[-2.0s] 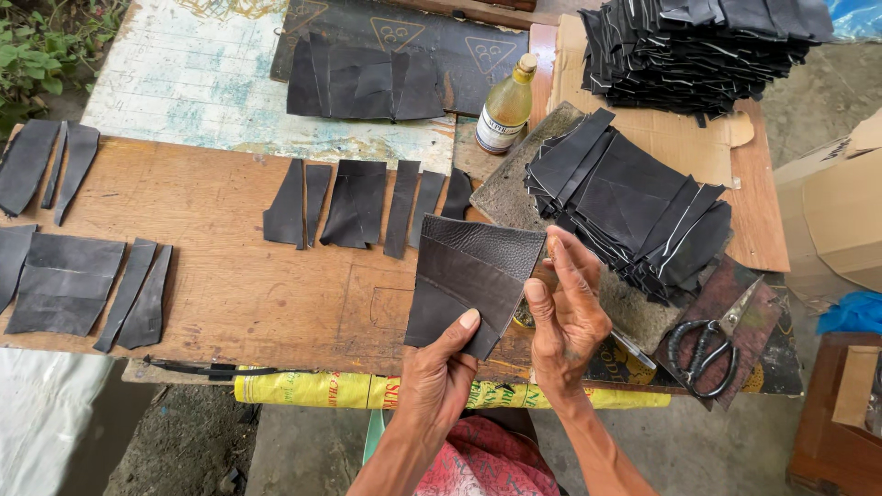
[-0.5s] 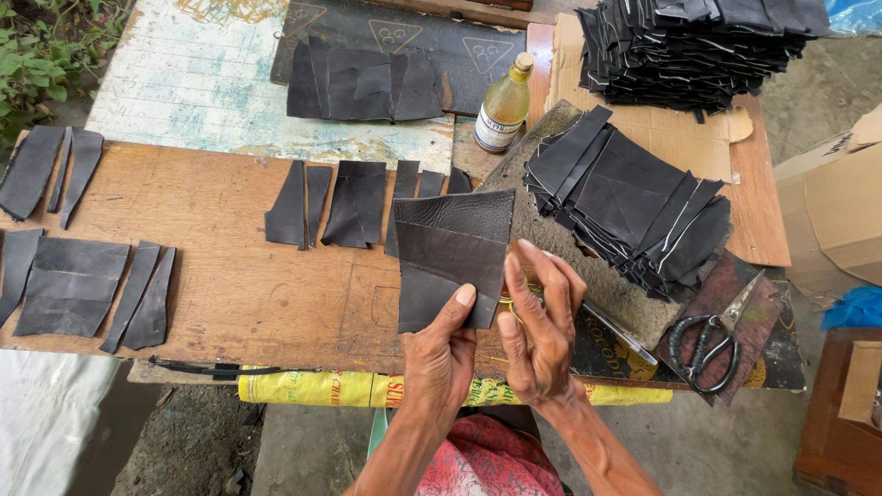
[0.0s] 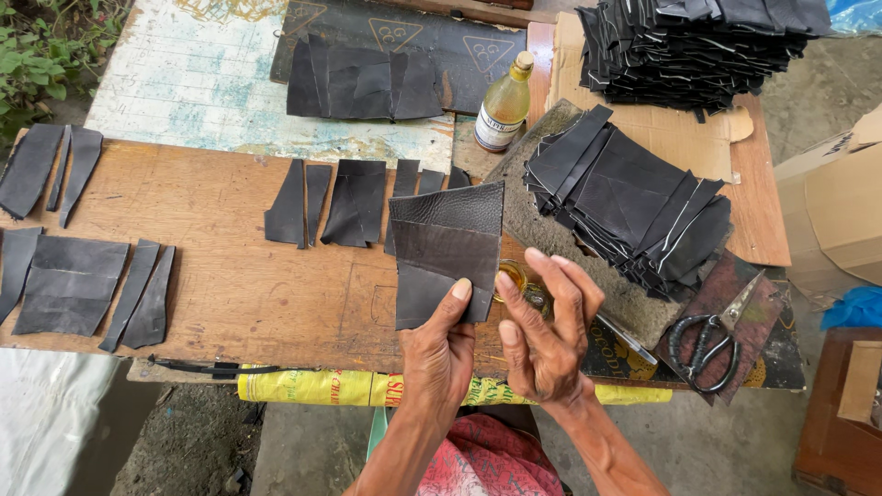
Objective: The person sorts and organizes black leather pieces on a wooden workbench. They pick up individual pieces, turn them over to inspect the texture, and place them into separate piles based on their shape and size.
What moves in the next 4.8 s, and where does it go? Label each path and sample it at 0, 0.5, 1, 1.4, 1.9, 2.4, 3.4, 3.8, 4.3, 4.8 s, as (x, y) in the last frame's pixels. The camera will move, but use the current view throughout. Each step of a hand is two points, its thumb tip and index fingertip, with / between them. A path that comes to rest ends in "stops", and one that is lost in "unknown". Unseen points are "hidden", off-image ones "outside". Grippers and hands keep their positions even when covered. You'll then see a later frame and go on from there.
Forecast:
wide black patchwork leather panel: (445, 254) (432, 242) (426, 233) (423, 231) (458, 247) (491, 319) (201, 185) (160, 177) (169, 184) (129, 177)
left hand: (460, 289)/(440, 271) (452, 281)/(437, 272) (449, 270)/(449, 271) (445, 266)/(435, 261) (465, 288)/(446, 262) (463, 349)/(476, 285) (170, 227)/(174, 230) (123, 208)/(75, 215) (139, 215)/(123, 208) (156, 179)/(169, 167)
right hand: (506, 320)/(502, 273) (534, 326)/(518, 290) (501, 348)/(500, 277) (490, 359)/(488, 289) (522, 304)/(522, 240) (570, 268)/(576, 163) (421, 292)/(435, 233) (411, 318)/(425, 256) (411, 320)/(423, 262) (527, 283)/(503, 269)

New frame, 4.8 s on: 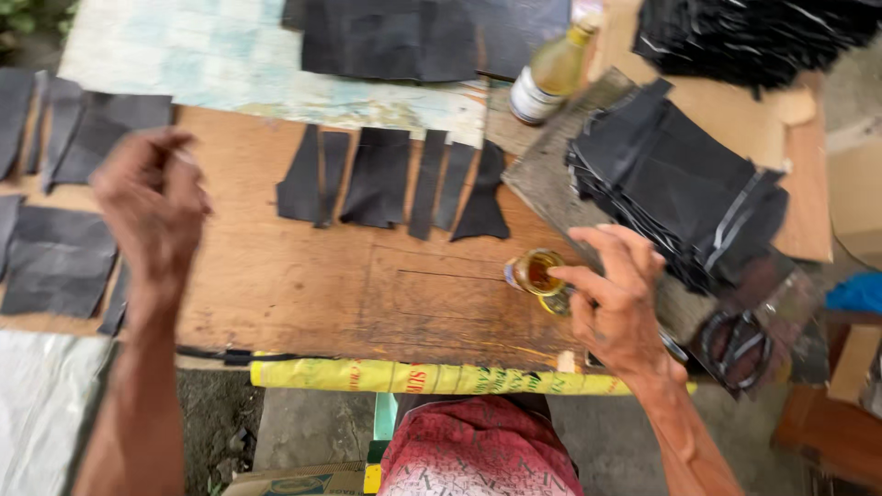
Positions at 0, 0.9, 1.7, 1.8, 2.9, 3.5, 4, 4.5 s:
narrow tapered black leather strip: (741, 214) (741, 214) (741, 214) (741, 214) (579, 288) (595, 289) (586, 265) (583, 240)
left hand: (175, 158)/(189, 144) (529, 302)/(537, 243) (532, 299)/(540, 238) (536, 300)/(545, 237) (626, 301)/(628, 251) (640, 321)/(644, 254) (631, 298)/(633, 226) (631, 295)/(621, 198)
right hand: (584, 292)/(559, 276) (575, 305)/(565, 298) (795, 186)/(837, 153) (790, 188)/(831, 153) (682, 282)/(708, 234) (669, 298)/(677, 249) (651, 322)/(652, 275) (661, 338)/(649, 282)

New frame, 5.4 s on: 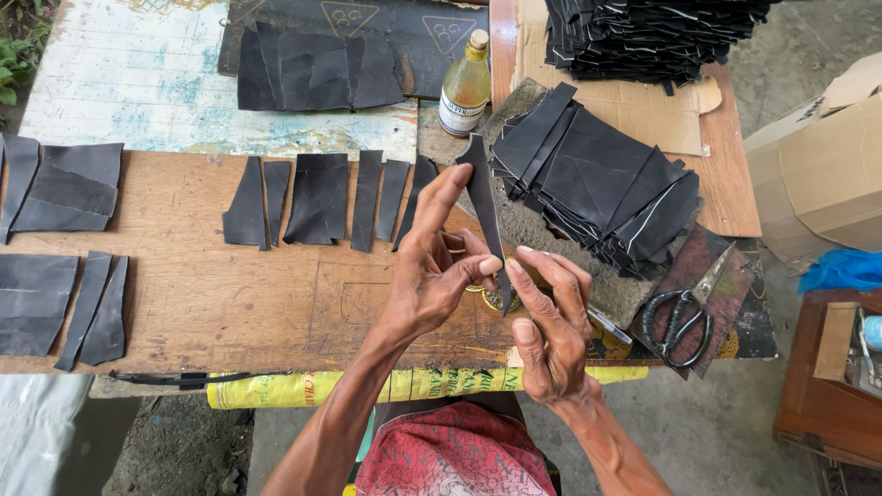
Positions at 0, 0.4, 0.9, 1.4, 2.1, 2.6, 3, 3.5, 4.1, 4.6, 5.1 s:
narrow tapered black leather strip: (487, 218) (480, 217) (473, 215) (476, 219) (500, 247) (506, 266) (515, 283) (501, 261) (510, 277) (505, 283) (405, 304)
left hand: (499, 261)/(467, 167) (497, 262)/(451, 166) (494, 257)/(443, 168) (493, 261)/(449, 172) (509, 294)/(481, 190) (509, 319)/(498, 211) (509, 346)/(515, 234) (509, 315)/(490, 205) (503, 334)/(503, 223) (494, 347)/(504, 230) (406, 291)/(395, 266)
right hand: (523, 322)/(512, 261) (502, 318)/(511, 267) (510, 317)/(513, 275) (546, 324)/(510, 269) (545, 309)/(513, 254) (547, 295)/(524, 235) (562, 270)/(547, 208) (535, 312)/(518, 247) (526, 285)/(531, 227) (530, 266)/(531, 225) (516, 295)/(482, 271)

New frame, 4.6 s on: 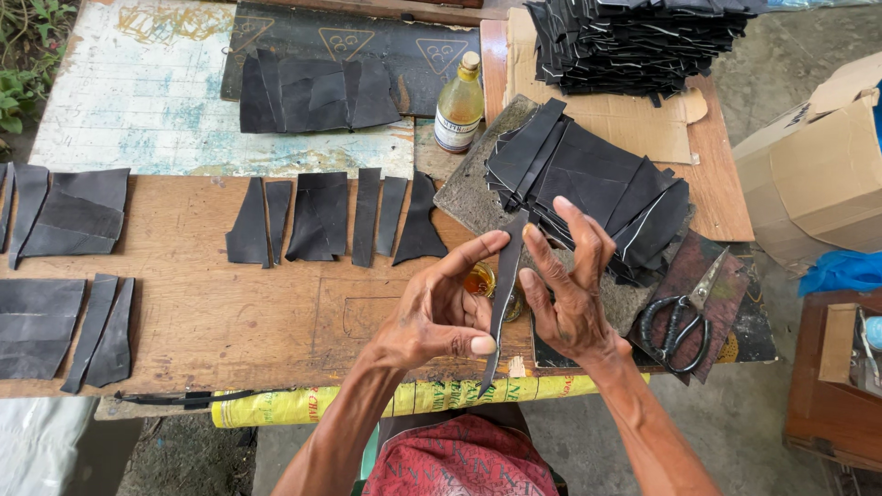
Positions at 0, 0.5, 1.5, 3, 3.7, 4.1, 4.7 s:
narrow tapered black leather strip: (504, 289) (400, 310) (402, 306) (485, 322) stops
left hand: (493, 353)/(502, 237) (407, 299)/(395, 274) (390, 341)/(401, 303) (477, 351)/(491, 282) (471, 348)/(477, 272) stops
right hand: (528, 272)/(528, 231) (515, 301)/(482, 278) (508, 299)/(481, 292) (507, 251)/(526, 187) (503, 297)/(509, 258) (496, 299)/(494, 257) (499, 295)/(497, 251)

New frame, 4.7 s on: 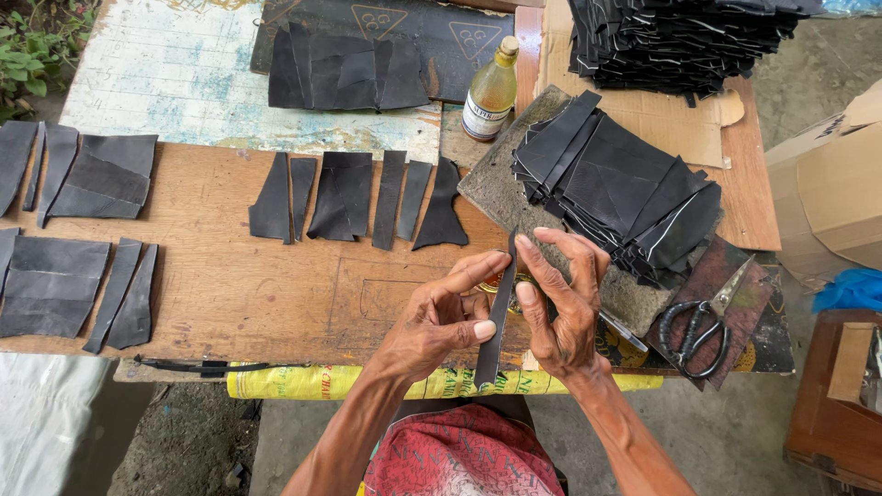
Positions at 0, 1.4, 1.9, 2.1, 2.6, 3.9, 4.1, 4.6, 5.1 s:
narrow tapered black leather strip: (498, 311) (507, 293) (505, 283) (497, 272) (481, 260) (473, 269) (479, 274) (473, 264) (458, 250)
left hand: (492, 337)/(503, 261) (509, 323)/(504, 235) (508, 315)/(499, 224) (500, 310)/(487, 218) (485, 295)/(462, 198) (474, 310)/(458, 209) (482, 315)/(468, 209) (476, 306)/(461, 204) (469, 286)/(439, 192)
right hand: (521, 286)/(521, 242) (523, 308)/(522, 254) (528, 310)/(518, 257) (528, 323)/(511, 268) (504, 335)/(498, 281) (504, 307)/(498, 254) (499, 305)/(493, 240) (494, 315)/(485, 258) (501, 323)/(482, 293)

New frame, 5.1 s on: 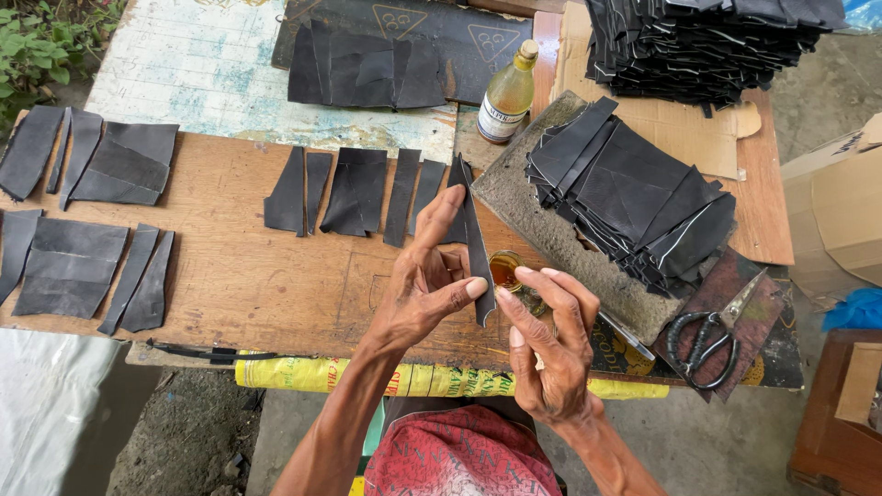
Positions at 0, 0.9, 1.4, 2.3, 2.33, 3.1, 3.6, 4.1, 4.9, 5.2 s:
narrow tapered black leather strip: (477, 248) (494, 278) (508, 306) (372, 282) (367, 280) (196, 163) (196, 161) (176, 167) (198, 163) (194, 160)
left hand: (487, 285)/(460, 189) (495, 314)/(490, 213) (503, 352)/(514, 243) (359, 327)/(322, 269) (355, 327)/(319, 272) (187, 192)/(150, 183) (190, 193)/(172, 178) (149, 129)/(150, 74) (201, 118)/(221, 80) (209, 114)/(221, 70)
right hand: (516, 324)/(499, 293) (524, 300)/(501, 267) (548, 265)/(526, 229) (401, 212)/(420, 134) (392, 210)/(410, 132) (296, 61)/(307, 1) (322, 154)/(320, 90) (356, 158)/(354, 105) (232, 185)/(194, 122) (226, 187)/(194, 118)

